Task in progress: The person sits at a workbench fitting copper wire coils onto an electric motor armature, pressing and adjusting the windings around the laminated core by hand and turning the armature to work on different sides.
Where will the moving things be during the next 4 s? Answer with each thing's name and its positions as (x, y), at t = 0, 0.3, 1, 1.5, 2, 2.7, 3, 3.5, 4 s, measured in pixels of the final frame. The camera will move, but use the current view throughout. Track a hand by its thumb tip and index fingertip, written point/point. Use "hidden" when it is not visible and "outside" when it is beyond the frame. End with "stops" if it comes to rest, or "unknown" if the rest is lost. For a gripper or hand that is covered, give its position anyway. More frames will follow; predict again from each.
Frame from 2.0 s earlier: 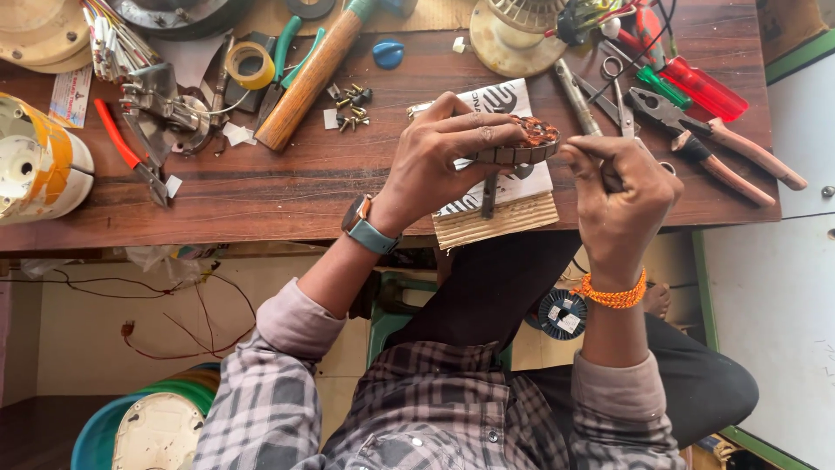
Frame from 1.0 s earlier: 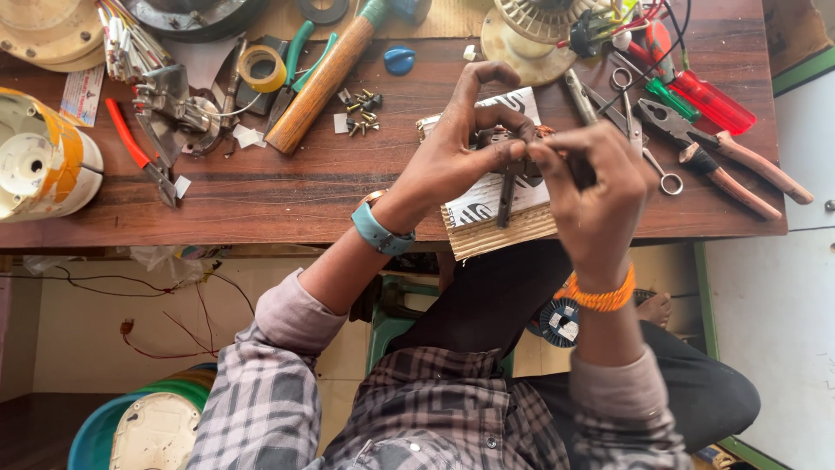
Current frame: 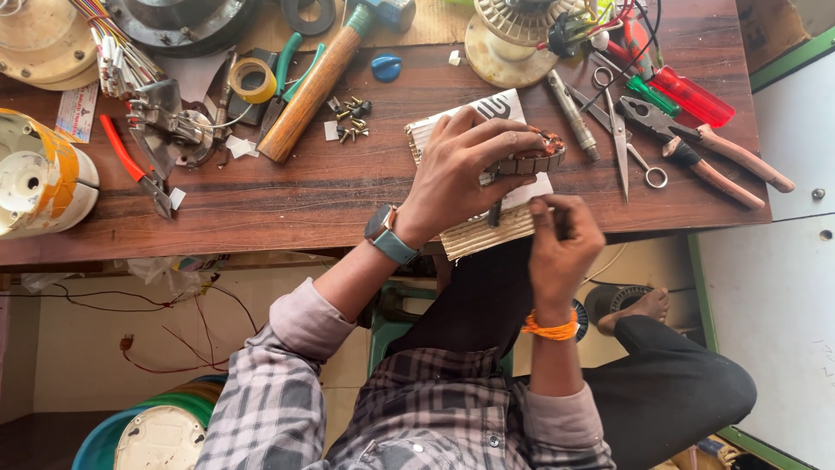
left hand: (533, 184)/(543, 138) (528, 183)/(540, 145) (514, 152)/(502, 65) (509, 152)/(502, 86) (535, 175)/(544, 138) (523, 145)/(505, 66) (532, 158)/(515, 63) (520, 154)/(531, 119) (538, 179)/(554, 134)
right hand: (534, 198)/(538, 204) (570, 169)/(579, 170) (528, 121)/(553, 122) (514, 180)/(525, 189) (582, 182)/(589, 186) (538, 123)/(559, 122) (529, 131)/(548, 126) (526, 186)/(533, 189) (580, 187)/(583, 191)

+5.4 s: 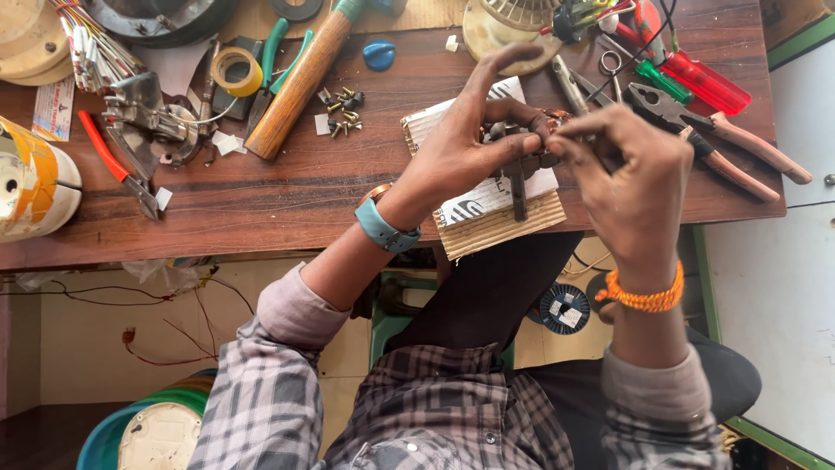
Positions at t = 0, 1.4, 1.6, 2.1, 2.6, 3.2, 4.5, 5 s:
copper-wound motor armature: (524, 146) (528, 139) (525, 143) (515, 147) (508, 152) (518, 142) (530, 139) (522, 137)
left hand: (539, 148)/(535, 43) (523, 165)/(527, 139) (537, 176)/(537, 118) (520, 176)/(524, 125) (525, 176)/(501, 94) (499, 147)/(482, 79) (542, 154)/(517, 64) (509, 145)/(480, 48)
right hand: (563, 136)/(567, 128) (517, 187)/(521, 187) (526, 194)/(529, 196) (572, 158)/(580, 164) (538, 123)/(541, 117) (513, 172)/(526, 174) (557, 114)/(574, 113) (517, 157)/(538, 157)

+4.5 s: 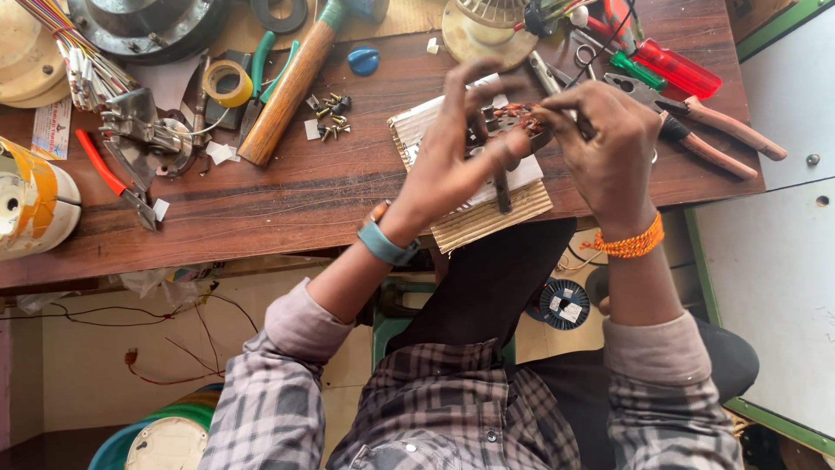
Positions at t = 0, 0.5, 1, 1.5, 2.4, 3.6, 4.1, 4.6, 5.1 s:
copper-wound motor armature: (511, 131) (505, 130) (505, 134) (508, 136) (499, 145) (509, 138) stops
left hand: (524, 145)/(494, 59) (493, 138)/(459, 47) (481, 148)/(461, 88) (516, 160)/(517, 122) (508, 142)/(469, 37) (512, 162)/(519, 124) (509, 174)/(520, 117) (512, 142)/(491, 44) (521, 144)/(498, 16)
right hand: (537, 106)/(552, 104) (500, 149)/(521, 148) (504, 186)/(510, 193) (575, 136)/(583, 137) (506, 125)/(528, 122) (567, 141)/(586, 150) (535, 112)/(548, 110) (522, 112)/(536, 105) (517, 102)/(536, 95)

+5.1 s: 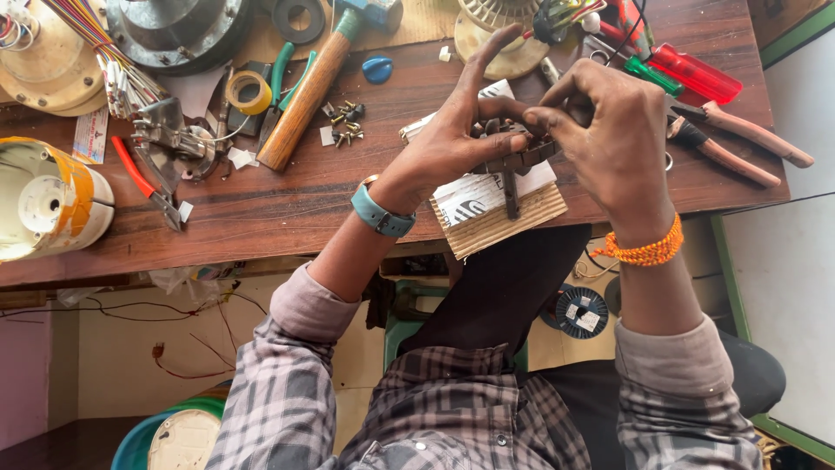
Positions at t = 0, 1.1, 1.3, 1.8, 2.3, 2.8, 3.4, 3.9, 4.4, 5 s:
copper-wound motor armature: (517, 150) (516, 140) (518, 140) (515, 143) (529, 142) (522, 141) (518, 140) (515, 140) (539, 144) (530, 148)
left hand: (532, 150)/(510, 24) (482, 159)/(531, 105) (488, 155)/(519, 139) (522, 168)/(507, 137) (527, 167)/(539, 129) (544, 181)/(521, 95) (522, 146)/(501, 57) (497, 154)/(484, 89) (543, 167)/(542, 129) (550, 171)/(539, 110)
right hand: (528, 109)/(547, 102) (518, 170)/(527, 173) (510, 173)/(520, 176) (522, 191)/(527, 194) (612, 132)/(621, 145) (549, 99)/(561, 99) (526, 156)/(540, 154) (506, 181)/(513, 184) (591, 156)/(600, 163) (565, 114)/(572, 121)

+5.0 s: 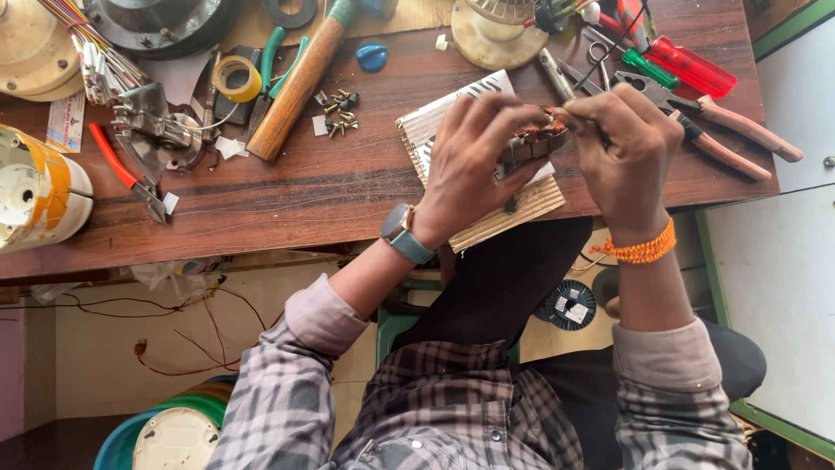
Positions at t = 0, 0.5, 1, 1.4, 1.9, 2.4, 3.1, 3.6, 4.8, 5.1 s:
copper-wound motor armature: (528, 141) (513, 140) (525, 134) (531, 136) (526, 141) (516, 139) (509, 141) (517, 133) (524, 143) (516, 148)
left hand: (547, 164)/(539, 102) (526, 136)/(489, 26) (512, 141)/(517, 69) (537, 168)/(534, 110) (530, 166)/(545, 127) (533, 161)/(509, 59) (527, 143)/(492, 27) (492, 150)/(479, 59) (515, 166)/(535, 122) (516, 127)/(506, 62)
right hand: (563, 106)/(571, 113) (520, 109)/(540, 108) (527, 164)/(538, 174) (530, 185)/(536, 195) (579, 141)/(597, 150) (546, 107)/(560, 102) (517, 112)/(532, 106) (520, 180)/(523, 184) (557, 96)/(553, 90) (530, 83)/(536, 78)

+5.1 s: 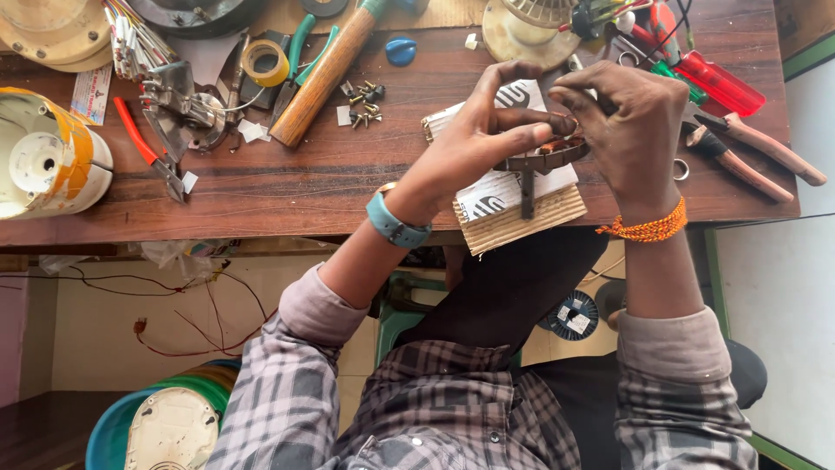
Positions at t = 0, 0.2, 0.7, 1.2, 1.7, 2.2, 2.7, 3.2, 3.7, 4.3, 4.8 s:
copper-wound motor armature: (540, 151) (536, 145) (542, 138) (550, 140) (549, 141) (536, 148) (541, 142) (556, 141) (553, 143) (551, 147) (540, 148)
left hand: (543, 130)/(535, 65) (545, 148)/(527, 69) (522, 149)/(521, 101) (553, 167)/(553, 132) (552, 165)/(557, 130) (551, 146)/(525, 38) (517, 156)/(508, 71) (559, 176)/(554, 106) (554, 169)/(565, 132) (544, 175)/(563, 122) (548, 139)/(531, 78)
right hand: (559, 87)/(565, 83) (566, 113)/(581, 114) (525, 182)/(532, 191) (580, 176)/(588, 179) (601, 130)/(614, 139) (543, 108)/(564, 109) (532, 183)/(541, 190) (561, 189)/(565, 195) (626, 138)/(636, 146) (583, 104)/(594, 106) (558, 107)/(583, 111)

